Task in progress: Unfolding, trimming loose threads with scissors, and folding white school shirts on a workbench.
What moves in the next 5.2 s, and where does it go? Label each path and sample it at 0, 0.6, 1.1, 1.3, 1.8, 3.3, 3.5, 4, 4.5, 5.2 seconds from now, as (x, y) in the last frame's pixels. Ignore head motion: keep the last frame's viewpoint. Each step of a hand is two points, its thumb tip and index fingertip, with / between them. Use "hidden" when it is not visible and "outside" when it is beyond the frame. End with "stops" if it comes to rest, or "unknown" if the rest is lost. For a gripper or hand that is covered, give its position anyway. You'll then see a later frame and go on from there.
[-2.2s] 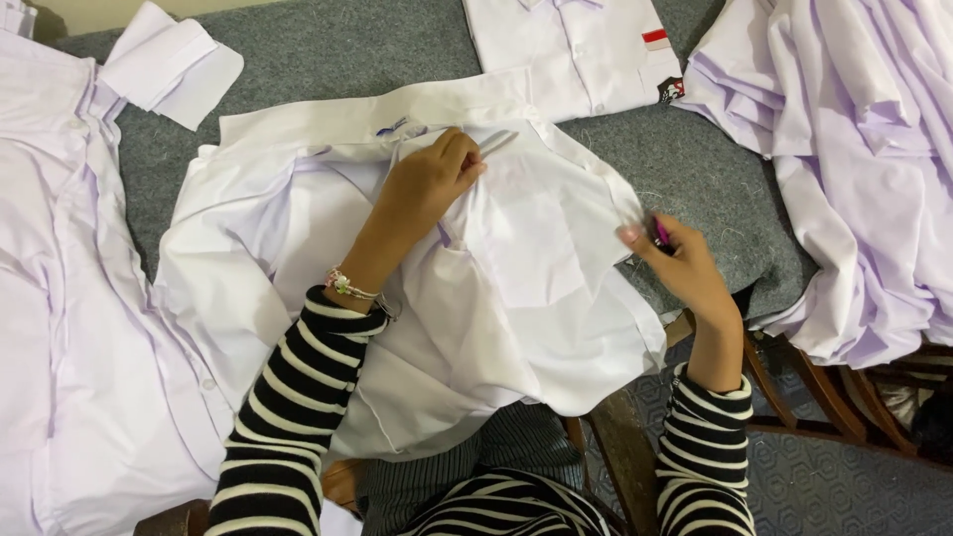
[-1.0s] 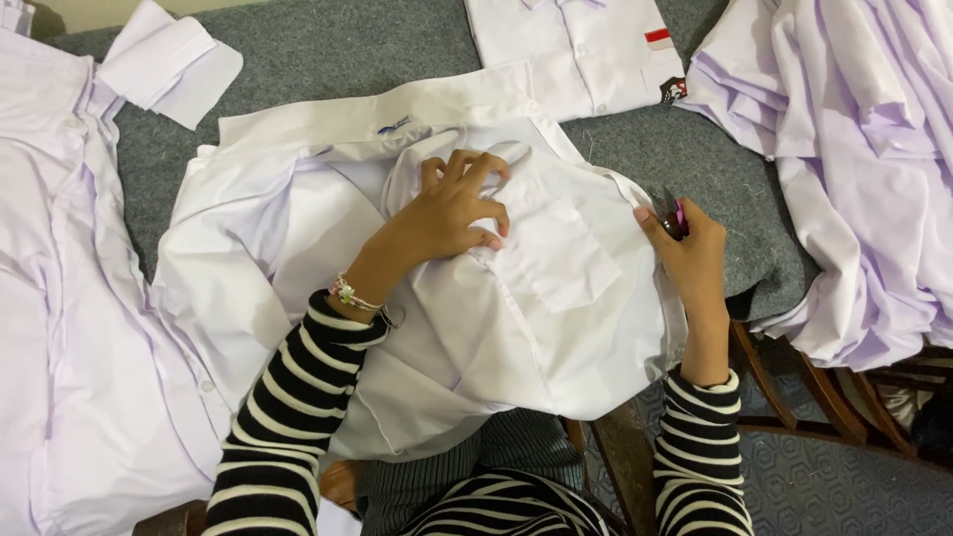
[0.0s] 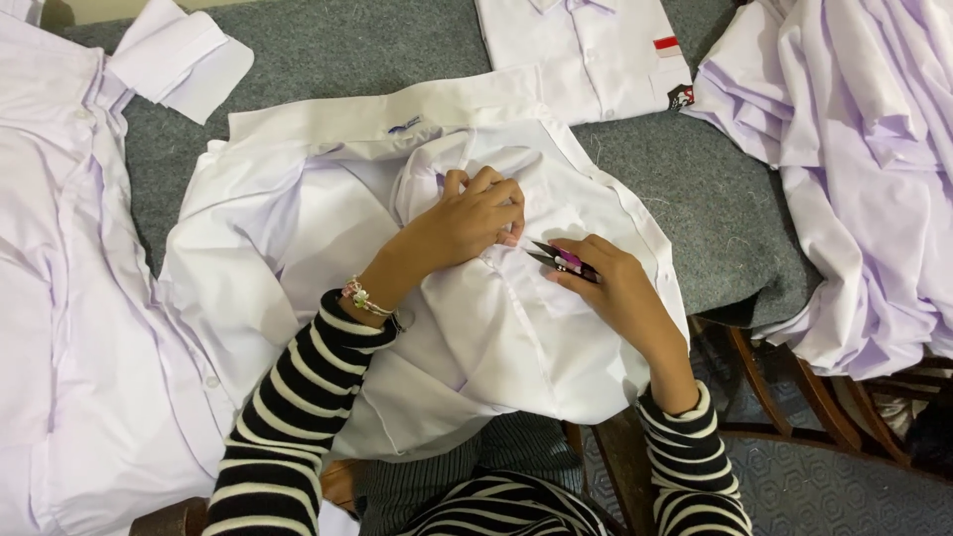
purple thread snips: (563, 261) (560, 263) (551, 258) (549, 260) (547, 258) (537, 246) (536, 247) (585, 237) (584, 247) (695, 217)
left hand: (517, 240)/(505, 237) (513, 241)/(504, 241) (520, 236)/(507, 238) (520, 237)/(508, 239) (520, 236)/(508, 239) (518, 223)/(528, 203) (514, 221)/(523, 203) (535, 230)/(539, 193) (551, 244)/(552, 210) (517, 217)/(522, 198)
right hand: (548, 274)/(549, 244) (551, 282)/(552, 251) (546, 271)/(540, 247) (544, 270)/(538, 247) (544, 266)/(537, 248) (535, 251)/(534, 235) (532, 255)/(531, 239) (536, 253)/(548, 231) (543, 253)/(545, 246) (686, 212)/(682, 234)

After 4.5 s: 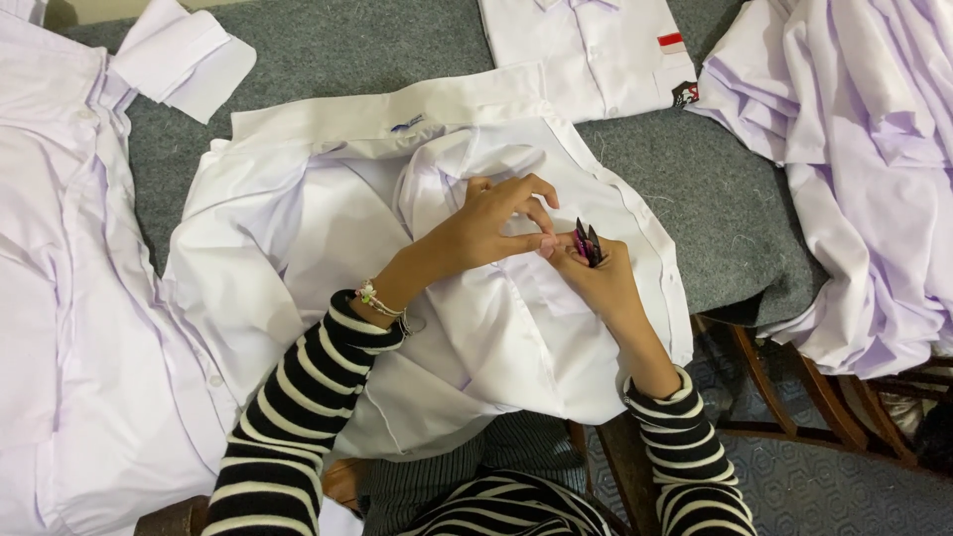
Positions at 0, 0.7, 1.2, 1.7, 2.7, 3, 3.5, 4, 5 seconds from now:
white school shirt: (424, 265) (423, 265) (426, 265) (425, 253) (423, 218) (427, 227) (436, 222) stops
purple thread snips: (587, 244) (699, 214) (673, 243) (679, 234) (654, 120) (672, 192) (723, 199) (513, 338) (639, 230)
left hand: (553, 242)/(554, 207) (519, 215)/(525, 195) (494, 215)/(478, 202) (461, 142)/(455, 126) (400, 23)/(389, 17) (442, 159)/(439, 133) (349, 279)/(343, 259) (414, 354)/(413, 324) (402, 282)/(389, 285)
right hand: (545, 251)/(548, 243) (689, 210)/(685, 231) (647, 249)/(676, 269) (649, 244)/(677, 264) (628, 125)/(635, 161) (641, 203)/(680, 217) (695, 209)/(726, 211) (474, 363)/(492, 347) (605, 226)/(607, 240)

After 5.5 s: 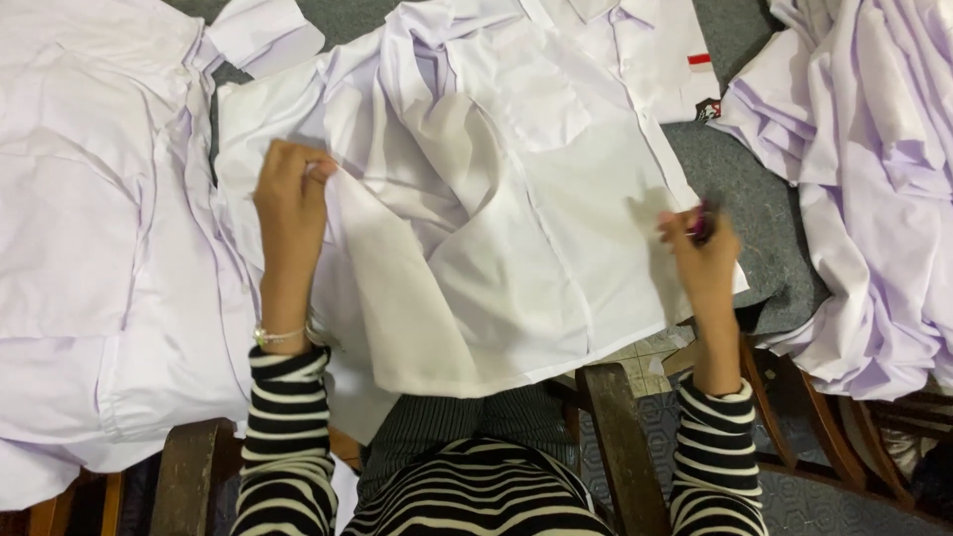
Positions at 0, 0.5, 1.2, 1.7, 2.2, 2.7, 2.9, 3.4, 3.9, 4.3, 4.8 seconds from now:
white school shirt: (469, 194) (469, 182) (465, 171) (463, 173) (464, 175) (464, 175) (464, 175) (464, 175) (459, 182) stops
purple thread snips: (703, 222) (626, 225) (630, 219) (557, 269) (585, 267) (580, 274) (587, 283) (500, 292) (482, 310) (555, 278) (664, 244)
left hand: (331, 156)/(327, 168) (289, 130)/(301, 127) (405, 222)/(419, 206) (418, 265)/(421, 230) (475, 345)/(482, 318) (457, 314)/(432, 261) (521, 396)/(509, 322) (500, 389)/(494, 331) (304, 325)/(286, 304) (277, 324)/(206, 307) (273, 333)/(255, 285)
right hand: (666, 212)/(687, 227) (588, 235)/(610, 238) (586, 212)/(602, 224) (531, 266)/(541, 272) (548, 272)/(570, 282) (565, 264)/(543, 278) (564, 280)/(548, 309) (478, 293)/(459, 281) (463, 334)/(455, 289) (543, 287)/(532, 269) (639, 232)/(637, 227)

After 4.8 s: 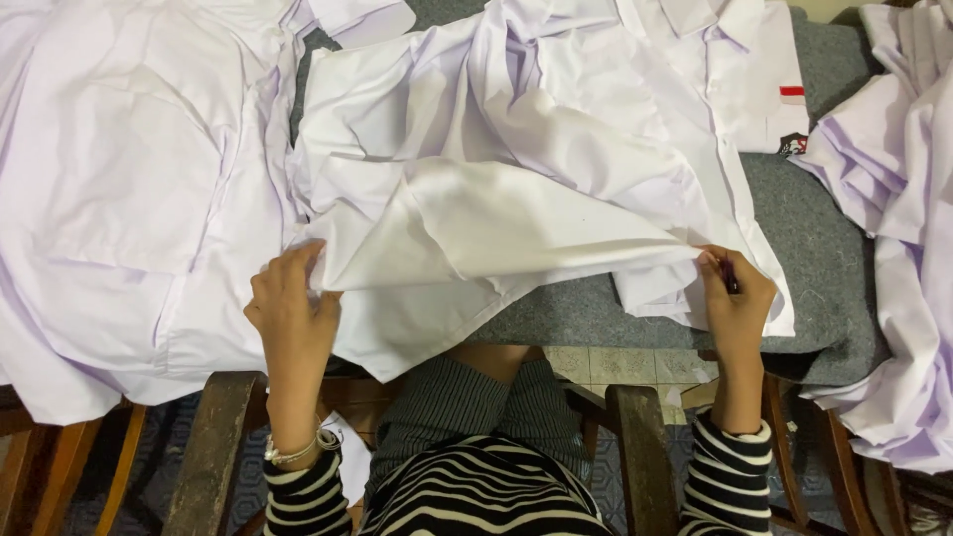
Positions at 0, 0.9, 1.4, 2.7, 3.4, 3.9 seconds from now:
purple thread snips: (728, 274) (518, 288) (631, 293) (738, 306) (681, 279) (589, 229)
left hand: (329, 297)/(320, 248) (378, 269)/(375, 244) (408, 251)/(385, 214) (452, 253)/(448, 251) (482, 304)/(482, 300) (502, 319)/(515, 296)
right hand: (703, 257)/(701, 251) (506, 272)/(494, 261) (584, 281)/(584, 271) (704, 298)/(700, 299) (633, 271)/(642, 266) (560, 237)/(588, 222)

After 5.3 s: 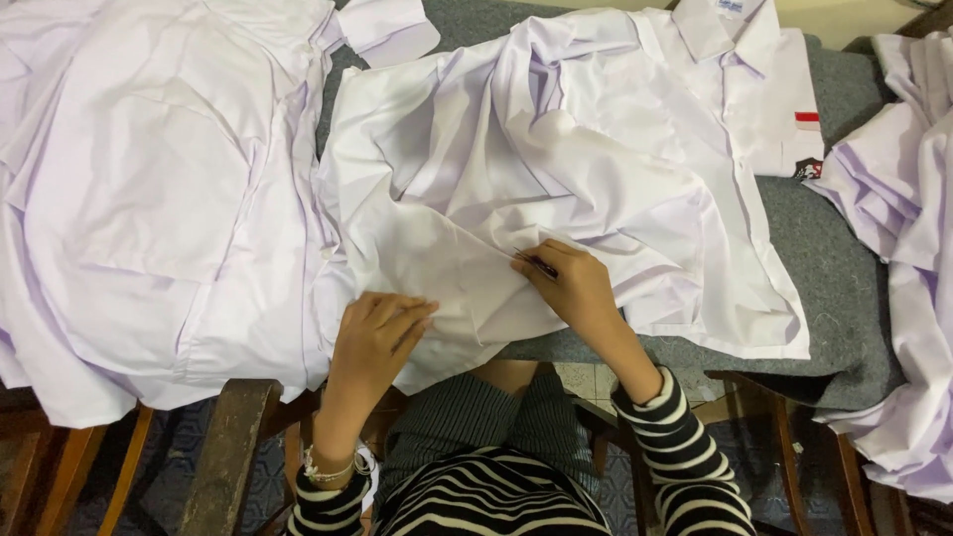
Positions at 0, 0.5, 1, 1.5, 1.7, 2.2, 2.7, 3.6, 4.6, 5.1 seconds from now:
purple thread snips: (542, 266) (549, 285) (552, 287) (529, 277) (523, 284) (561, 266) (559, 267) (620, 284) (607, 289) (513, 327)
left hand: (427, 321)/(432, 312) (456, 294)/(455, 276) (465, 280)/(456, 280) (457, 283)/(445, 288) (447, 288)/(441, 294) (513, 359)/(513, 365) (425, 261)/(423, 234) (433, 163)/(418, 153) (565, 377)/(555, 354) (349, 313)/(368, 283)
right hand: (517, 263)/(520, 261) (526, 288)/(525, 279) (525, 289)/(527, 284) (511, 286)/(515, 258) (510, 294)/(509, 258) (542, 269)/(543, 243) (541, 275)/(553, 248) (589, 289)/(599, 279) (579, 296)/(575, 284) (492, 347)/(505, 322)

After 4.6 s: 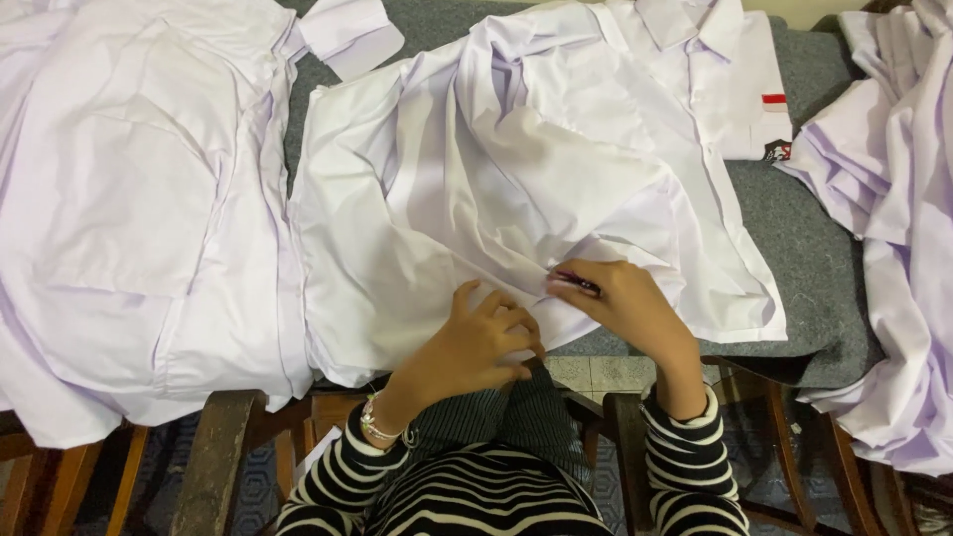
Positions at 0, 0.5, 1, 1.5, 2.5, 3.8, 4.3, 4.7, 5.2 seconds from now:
white school shirt: (529, 194) (524, 198) (518, 198) (543, 194) (560, 192) (582, 181) (579, 167) (578, 159) (574, 154)
purple thread snips: (578, 283) (489, 325) (492, 292) (553, 288) (611, 276) (672, 237) (674, 238) (654, 256) (632, 269)
left hand: (541, 372)/(531, 350) (322, 320)/(340, 289) (308, 326)/(302, 327) (405, 335)/(410, 336) (505, 332)/(522, 327) (575, 197)/(579, 197) (581, 204)/(597, 228) (562, 243)/(593, 264) (521, 242)/(578, 253)
right hand: (551, 291)/(547, 279) (468, 347)/(480, 320) (472, 304)/(475, 285) (515, 301)/(510, 278) (575, 272)/(568, 264) (641, 227)/(640, 226) (641, 219)/(643, 226) (624, 239)/(627, 241) (600, 259)/(605, 255)

